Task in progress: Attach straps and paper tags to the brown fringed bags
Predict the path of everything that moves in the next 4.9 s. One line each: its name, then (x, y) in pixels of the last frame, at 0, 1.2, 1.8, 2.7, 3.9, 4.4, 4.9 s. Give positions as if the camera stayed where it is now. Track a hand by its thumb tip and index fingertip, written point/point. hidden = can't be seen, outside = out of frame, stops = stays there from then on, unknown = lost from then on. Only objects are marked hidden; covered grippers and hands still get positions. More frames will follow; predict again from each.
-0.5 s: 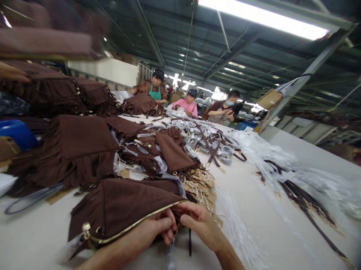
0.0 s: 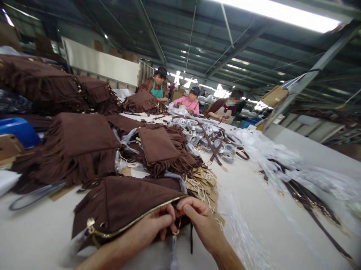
brown fringed bag: (133, 204) (128, 203) (128, 203) (127, 204) (126, 220) (123, 203) (114, 211)
plastic-wrapped coiled strap: (174, 255) (171, 254) (171, 254) (171, 258) hidden (124, 226) (110, 254)
left hand: (178, 218)/(175, 220) (174, 213)/(169, 211) (173, 213)/(168, 210) (173, 216)/(168, 215) (111, 211)/(116, 218) (97, 220)/(109, 223) (53, 254)/(87, 229)
right hand: (181, 206)/(178, 212) (173, 214)/(174, 218) (172, 214)/(174, 218) (173, 217)/(173, 226) unknown

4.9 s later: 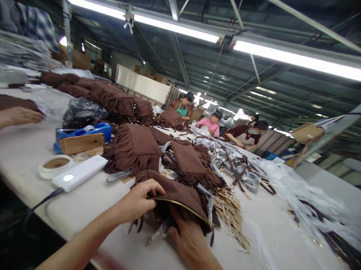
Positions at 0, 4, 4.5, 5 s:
brown fringed bag: (171, 197) hidden hidden (161, 188)
right hand: (172, 225)/(170, 201) (226, 184)/(229, 188) (236, 177)/(238, 183) (247, 176)/(243, 178)

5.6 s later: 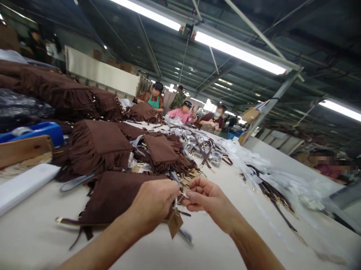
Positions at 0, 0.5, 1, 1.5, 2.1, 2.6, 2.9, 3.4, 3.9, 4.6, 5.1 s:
brown fringed bag: (120, 198) (120, 198) (125, 196) (128, 195) (125, 195) (124, 195) (125, 194) (126, 194) (122, 196) stops
brown paper tag with string: (175, 222) (192, 262) (185, 244) (185, 243) (185, 243) (184, 244) (184, 240) (184, 223) (183, 224) (185, 216) (179, 214)
left hand: (176, 191)/(170, 205) (186, 191)/(181, 203) (175, 210)/(178, 216) (171, 202)/(174, 209) (170, 204)/(174, 207) (172, 207)/(174, 211) (171, 195)/(174, 199) (172, 191)/(173, 195) (172, 201)/(174, 205) (169, 198)/(172, 202) (169, 197)/(172, 199)
right hand: (185, 193)/(190, 192) (189, 195)/(182, 195) (186, 208)/(187, 217) (180, 212)/(179, 219) (175, 210)/(175, 217) (175, 210)/(174, 216) (180, 218)/(176, 207) (175, 197)/(175, 202) (175, 194)/(178, 201) (178, 197)/(177, 195) (179, 206)/(175, 202)

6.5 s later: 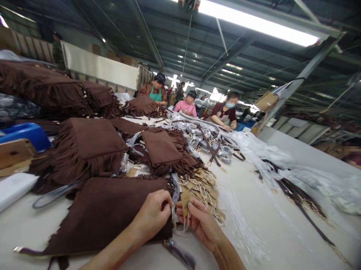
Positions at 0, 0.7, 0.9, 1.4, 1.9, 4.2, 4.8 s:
brown fringed bag: (107, 211) (109, 212) (109, 212) (109, 209) (109, 209) (109, 209) (119, 210)
brown paper tag with string: (187, 202) (190, 203) (196, 201) (185, 203) (181, 203) hidden (178, 209)
left hand: (165, 207)/(170, 212) (172, 212)/(175, 216) (177, 208)/(178, 213) (177, 199)/(175, 203) (176, 198)/(175, 203) unknown
right hand: (188, 203)/(184, 205) (193, 206)/(188, 207) (197, 203)/(192, 202) (186, 206)/(183, 193) (174, 210)/(171, 217) (137, 181)/(134, 182) (183, 203)/(177, 201)

